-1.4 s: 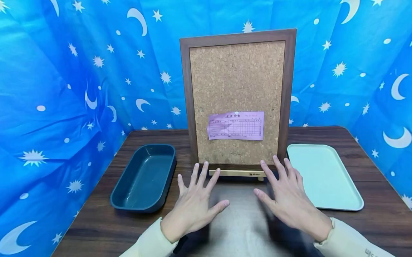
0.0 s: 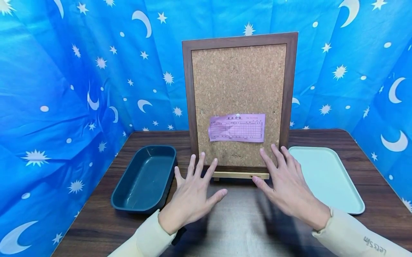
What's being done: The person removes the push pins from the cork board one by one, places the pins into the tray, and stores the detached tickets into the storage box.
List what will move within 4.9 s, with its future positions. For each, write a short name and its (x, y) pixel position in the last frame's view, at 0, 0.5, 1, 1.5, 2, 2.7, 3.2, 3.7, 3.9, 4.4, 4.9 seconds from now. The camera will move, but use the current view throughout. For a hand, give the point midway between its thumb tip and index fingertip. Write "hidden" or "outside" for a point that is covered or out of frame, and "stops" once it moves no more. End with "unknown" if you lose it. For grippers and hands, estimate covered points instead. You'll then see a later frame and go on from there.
right hand: (247, 162) (246, 157) (244, 149) (241, 144) (235, 138) (231, 126) (229, 119) stops

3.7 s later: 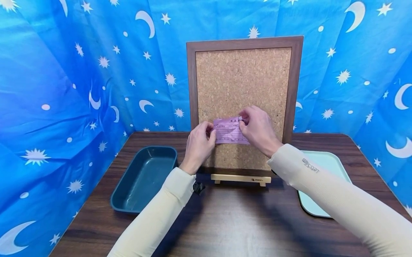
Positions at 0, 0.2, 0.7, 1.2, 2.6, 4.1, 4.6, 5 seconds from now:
pink paper ticket: (238, 131) (239, 131) (238, 131) (237, 131) (238, 131) (209, 133) (182, 137) (166, 145)
left hand: (205, 130) (205, 129) (206, 128) (205, 128) (205, 127) (174, 132) (145, 137) (126, 143)
right hand: (231, 119) (231, 119) (232, 120) (230, 120) (231, 121) (278, 124) (295, 137) (301, 143)

